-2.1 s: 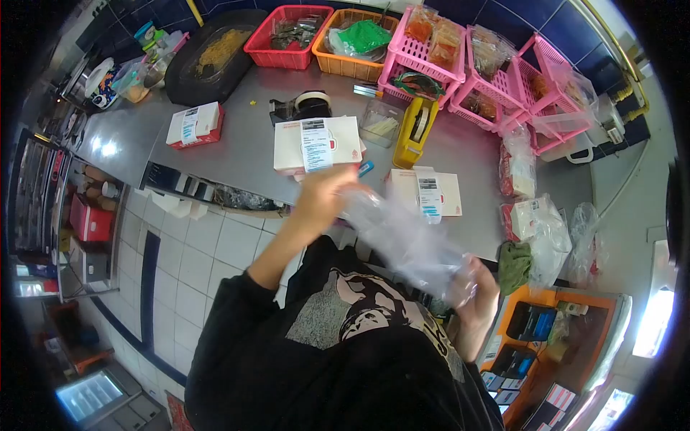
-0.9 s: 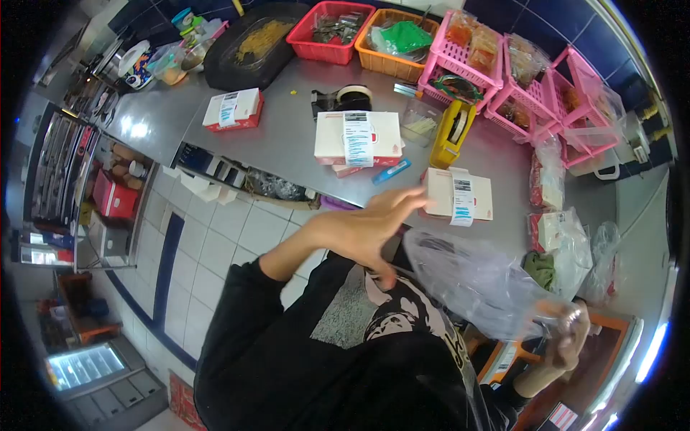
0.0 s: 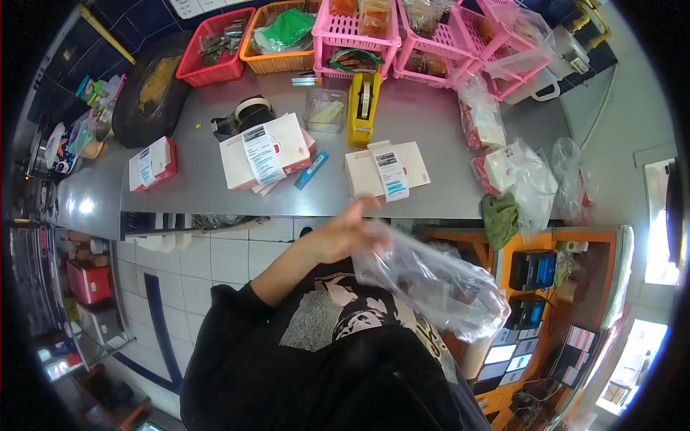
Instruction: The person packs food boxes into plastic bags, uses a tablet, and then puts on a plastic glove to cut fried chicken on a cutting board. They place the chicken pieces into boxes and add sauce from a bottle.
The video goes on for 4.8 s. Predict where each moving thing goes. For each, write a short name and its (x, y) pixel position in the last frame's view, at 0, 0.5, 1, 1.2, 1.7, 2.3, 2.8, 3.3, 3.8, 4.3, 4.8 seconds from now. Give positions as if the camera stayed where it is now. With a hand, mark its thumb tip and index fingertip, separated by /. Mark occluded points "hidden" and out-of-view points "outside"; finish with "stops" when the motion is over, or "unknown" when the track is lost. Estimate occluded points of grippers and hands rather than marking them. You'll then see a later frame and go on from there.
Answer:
clear plastic bag: (433, 280) (367, 238) (420, 175) (406, 177) (414, 158) (440, 157) (432, 157) (448, 149) (487, 153) (497, 164) (491, 164)
red and white food box: (387, 170) (385, 169) (493, 121) (472, 133) (397, 182) (433, 152) (430, 163) (459, 175) (488, 180) (482, 183) (459, 175)
left hand: (376, 236)/(383, 225) (343, 242)/(347, 213) (385, 175)/(385, 133) (396, 171)/(398, 130) (372, 158)/(385, 112) (406, 77)/(428, 63) (395, 126)/(381, 77) unknown
right hand: (487, 292)/(474, 268) (392, 188)/(369, 146) (499, 159)/(526, 103) (447, 182)/(503, 122) (413, 208)/(389, 163) (482, 240)/(483, 225) (456, 141)/(446, 121) (464, 110)/(434, 83) (530, 114)/(524, 66) (564, 138)/(547, 82) (584, 137)/(592, 79)

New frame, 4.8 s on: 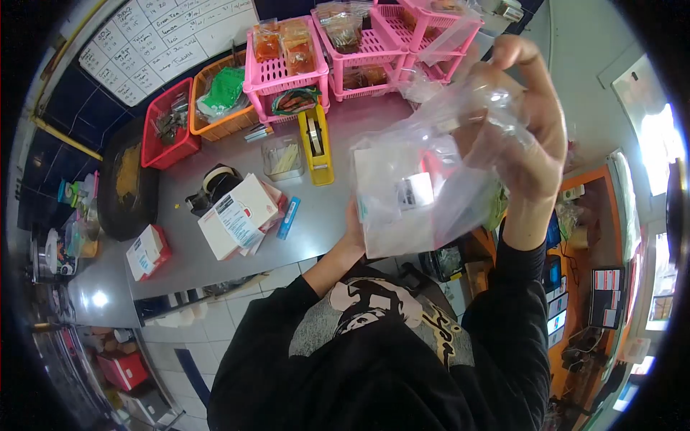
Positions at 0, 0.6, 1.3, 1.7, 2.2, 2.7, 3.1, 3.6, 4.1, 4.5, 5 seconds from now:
clear plastic bag: (431, 172) (451, 264) (436, 147) (405, 154) (410, 172) (394, 182) (415, 226) (374, 209) (369, 218) (370, 226) (382, 190)
red and white food box: (397, 199) (389, 253) (402, 175) (410, 160) (413, 167) (404, 177) (389, 219) (356, 208) (364, 206) (372, 207) (376, 219)
thin white cable tie: hidden hidden hidden hidden hidden hidden hidden hidden (332, 129) (378, 208) (372, 209)
left hand: (368, 183)/(407, 174) (361, 220)/(399, 223) (346, 193)/(385, 184) (423, 215)/(425, 179) (423, 164)/(400, 144) (413, 173)/(407, 157) (405, 207)/(414, 183) (375, 217)/(378, 198) (360, 223)/(368, 212) (368, 216)/(373, 205) (366, 199)/(370, 194)
right hand: (502, 121)/(499, 38) (593, 327)/(590, 321) (530, 94)/(524, 53) (360, 156)/(351, 140) (417, 223)/(417, 213) (400, 212)/(435, 192) (423, 155)/(422, 134) (282, 156)/(282, 156) (345, 115)/(345, 112) (389, 209)/(391, 207) (380, 217)/(382, 214)

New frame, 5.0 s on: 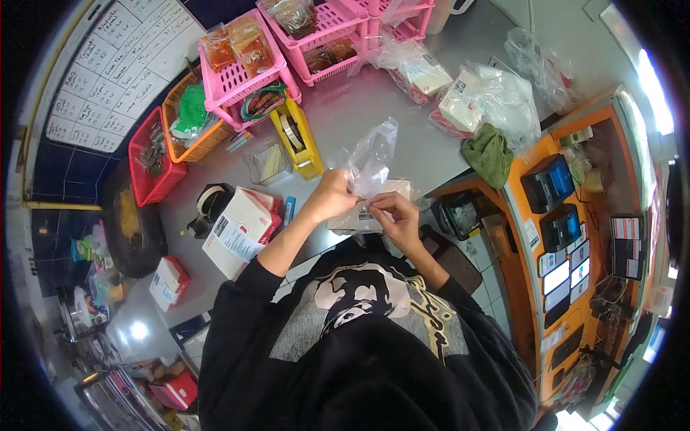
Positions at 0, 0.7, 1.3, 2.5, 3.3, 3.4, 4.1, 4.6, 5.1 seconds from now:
clear plastic bag: (370, 178) (365, 176) (366, 184) (504, 105) (655, 135) (656, 136) (644, 116) hidden hidden
red and white food box: (370, 209) (371, 208) (390, 208) (532, 132) (653, 156) (654, 155) (640, 131) hidden hidden
left hand: (355, 190)/(359, 184) (363, 195)/(358, 183) (363, 192)/(363, 182) (490, 84)/(481, 74) (659, 128)/(653, 118) unknown
right hand: (373, 207)/(375, 203) (367, 204)/(370, 198) (377, 207)/(378, 201) (628, 230)/(631, 237) (626, 233)/(628, 240) (625, 232)/(627, 240) (627, 239)/(613, 252) stops

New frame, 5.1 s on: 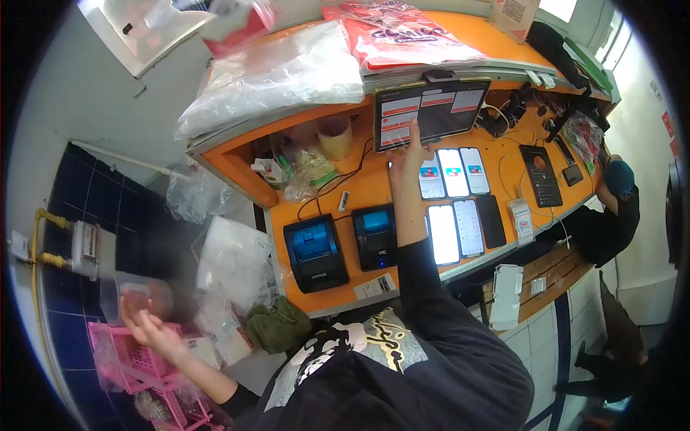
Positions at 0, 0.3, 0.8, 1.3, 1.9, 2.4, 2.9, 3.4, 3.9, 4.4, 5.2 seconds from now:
food box in a tied plastic bag: (226, 334) (226, 334) (226, 334) (226, 334) (226, 334) (226, 334) (226, 334) (221, 332) (180, 318) (189, 311) (189, 311)
clear plastic bag: hidden hidden hidden hidden hidden hidden (232, 277) (241, 275) (246, 273) (216, 293) (235, 376)
left hand: (141, 306)/(124, 293) (136, 330)/(120, 322) (138, 351)/(131, 346) (145, 370)/(139, 364) (238, 348)/(228, 342) (229, 378)/(226, 381) (280, 426)/(280, 427) (230, 333)/(208, 334) (159, 312)/(150, 316) (227, 268)/(210, 258) (220, 417)/(222, 404)
right hand: (412, 118)/(428, 138) (408, 118)/(428, 136) (401, 129)/(428, 140) (410, 132)/(430, 148) (398, 139)/(430, 146) (269, 252)/(281, 229) (222, 249)/(218, 252) (243, 265)/(240, 259) (239, 266)/(235, 262) (180, 293)/(189, 281) (208, 280)/(210, 272)

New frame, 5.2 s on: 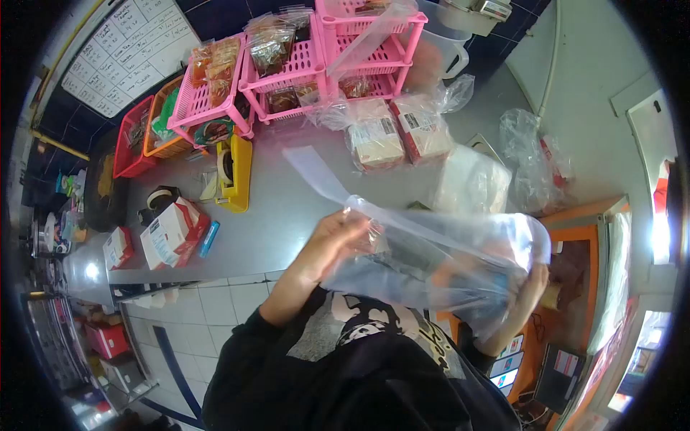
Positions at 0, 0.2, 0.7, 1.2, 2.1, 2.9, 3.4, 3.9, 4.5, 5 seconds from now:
clear plastic bag: (431, 253) (389, 264) (385, 278) (428, 320) (302, 298) (259, 294) (198, 292) (125, 288) (137, 261) (126, 231)
small red and white food box: (119, 247) (119, 247) (119, 247) (119, 247) (119, 247) (119, 247) (119, 247) (119, 245) (98, 244) (137, 236)
left hand: (362, 220)/(373, 215) (339, 244)/(345, 236) (402, 278)/(383, 270) (467, 311)/(478, 304) (279, 330)/(282, 303) (173, 304)/(175, 297) (157, 312)/(153, 298) (106, 306)/(98, 289) (114, 263)/(107, 243) (93, 266)/(85, 240)
right hand: (540, 249)/(533, 238) (487, 241)/(491, 243) (461, 308)/(455, 311) (493, 353)/(484, 353) (345, 340)/(336, 327) (292, 289)/(294, 266) (115, 229)/(101, 215) (112, 261)/(96, 241) (91, 268)/(78, 238) (128, 247)/(111, 238)

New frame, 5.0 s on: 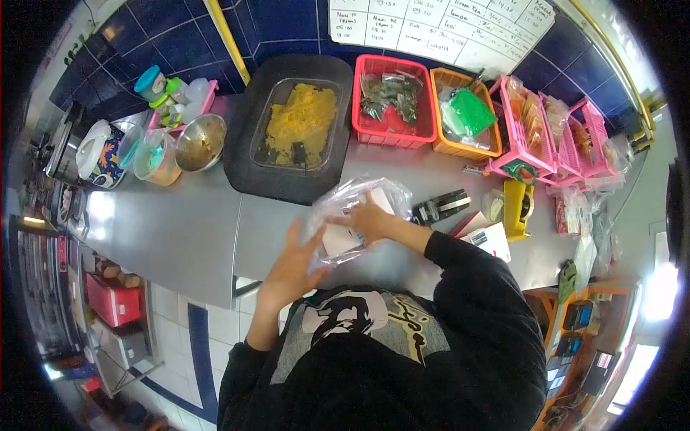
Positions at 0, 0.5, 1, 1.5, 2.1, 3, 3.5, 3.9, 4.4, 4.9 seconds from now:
clear plastic bag: (356, 215) (344, 231) (357, 230) (366, 242) (366, 242) (333, 234) (347, 233) (341, 227) (301, 239) (338, 240)
small red and white food box: (354, 224) (358, 219) (345, 209) (345, 213) (344, 218) (344, 218) (344, 218) (344, 218) (315, 240) (325, 232)
clear plastic glove: hidden hidden hidden (465, 130) (483, 158) (302, 248) hidden hidden hidden hidden
left hand: (322, 268)/(319, 216) (359, 240)/(368, 197) (365, 248)/(367, 214) (467, 131)/(465, 121) (467, 133)/(464, 135) (269, 298)/(244, 273) (280, 277)/(258, 259) (285, 275)/(274, 256) (230, 252)/(208, 239) (270, 264)/(263, 247)
right hand: (370, 242)/(328, 218) (401, 207)/(394, 188) (467, 127)/(467, 118) (469, 124)/(467, 120) (494, 132)/(487, 125) (296, 253)/(294, 250) (335, 257)/(310, 232) (328, 241)/(301, 232) (366, 272)/(356, 266) (284, 264)/(276, 258)

